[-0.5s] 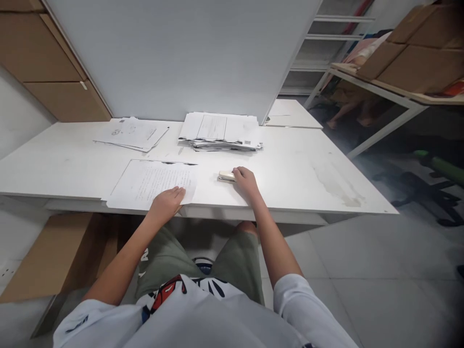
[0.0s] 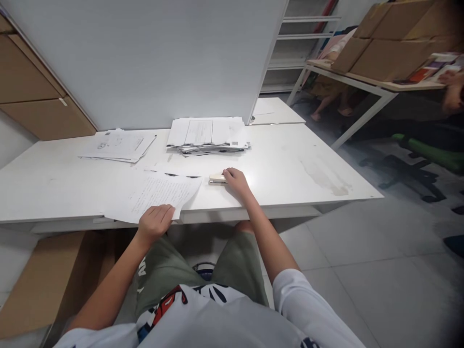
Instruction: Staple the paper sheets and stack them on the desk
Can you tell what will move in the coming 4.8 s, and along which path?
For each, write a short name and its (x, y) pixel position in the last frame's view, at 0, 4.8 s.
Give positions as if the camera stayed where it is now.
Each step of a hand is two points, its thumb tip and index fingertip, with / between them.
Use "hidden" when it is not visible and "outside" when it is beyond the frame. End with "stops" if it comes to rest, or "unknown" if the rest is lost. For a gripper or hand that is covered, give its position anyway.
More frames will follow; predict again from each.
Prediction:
paper sheets with lines of text: (154, 196) (179, 190)

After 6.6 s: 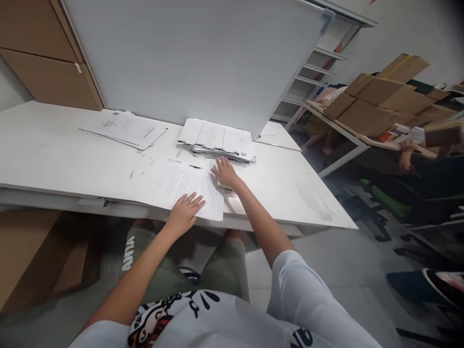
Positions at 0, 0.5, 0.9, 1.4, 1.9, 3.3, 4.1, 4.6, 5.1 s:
cream stapler: (225, 186) (244, 191) stops
paper sheets with lines of text: (181, 189) (167, 188) (166, 134) (217, 134) (224, 140) stops
paper sheets with round logo and diagrams: (125, 129) (125, 129) (125, 129) (125, 129) (125, 129) (125, 129) (130, 123) (130, 123) (155, 151)
left hand: (192, 214)/(207, 203) (182, 210)/(194, 202) (179, 148)/(178, 147) (230, 151)/(233, 144) (150, 146)/(144, 136) (144, 144)/(133, 138) (138, 139)/(136, 138) (139, 138)/(137, 135) (150, 173)/(158, 166)
right hand: (213, 169)/(215, 161) (213, 168)/(214, 166) (258, 165)/(251, 167) (272, 179)/(278, 175) (273, 185)/(277, 182) stops

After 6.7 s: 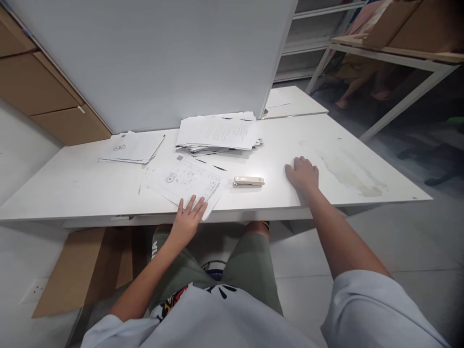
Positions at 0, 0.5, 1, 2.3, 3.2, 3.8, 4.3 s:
paper sheets with round logo and diagrams: (183, 180) (186, 178) (188, 185) (212, 191) (200, 199) (193, 39) (217, 133)
left hand: (193, 217)/(209, 203) (203, 217)/(208, 201) (201, 217)/(214, 209) (256, 175)/(258, 162) (187, 223)/(198, 204) (185, 110)/(192, 93) (177, 138)/(170, 127)

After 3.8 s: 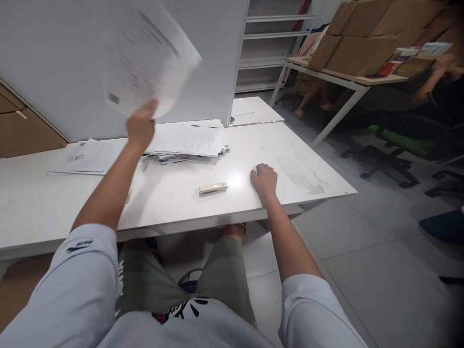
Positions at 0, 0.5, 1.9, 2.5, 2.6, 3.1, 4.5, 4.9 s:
paper sheets with round logo and diagrams: (149, 58) (180, 146) stops
paper sheets with round logos and QR code: (87, 157) (87, 157) (78, 170) (84, 169) (83, 170) (95, 172) (123, 212) (115, 215)
left hand: (148, 124)/(153, 107) (144, 150)/(136, 140) (85, 188)/(88, 186) (94, 190)/(95, 183) (92, 190)/(95, 183) (109, 191)/(108, 185) (146, 229)/(161, 212) (137, 237)/(156, 223)

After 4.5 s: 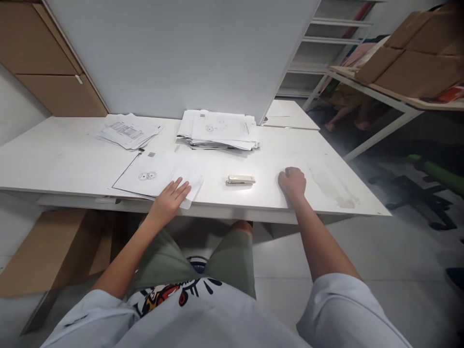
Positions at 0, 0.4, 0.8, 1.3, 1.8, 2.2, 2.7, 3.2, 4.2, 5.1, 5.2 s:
paper sheets with round logos and QR code: (159, 178) (150, 180) (157, 179) (155, 177) (156, 178) (172, 182) (185, 189) (184, 187) (199, 186) (155, 193) (154, 194)
left hand: (175, 198)/(193, 185) (165, 204)/(185, 195) (172, 207)/(188, 201) (170, 206)/(188, 197) (175, 206)/(190, 198) (195, 209)/(211, 199) (216, 211)/(228, 199) (211, 210)/(226, 196) (262, 173)/(264, 171) (154, 218)/(164, 199) (147, 218)/(161, 199)

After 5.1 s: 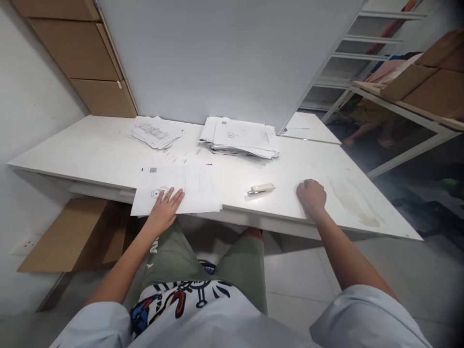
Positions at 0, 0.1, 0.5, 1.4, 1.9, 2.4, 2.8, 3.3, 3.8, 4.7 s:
paper sheets with round logos and QR code: (176, 189) (175, 190) (168, 73) (240, 135) stops
paper sheets with printed table: (155, 132) (155, 132) (155, 132) (155, 132) (155, 132) (152, 135) (149, 139) (145, 133) (153, 134) (187, 191)
left hand: (174, 213)/(185, 196) (169, 211)/(183, 196) (175, 133)/(175, 120) (264, 191)/(270, 180) (217, 173)/(218, 151) (157, 147)/(154, 149) (152, 148)/(153, 148) (142, 144)/(140, 143) (161, 149)/(153, 143) (210, 212)/(215, 201)

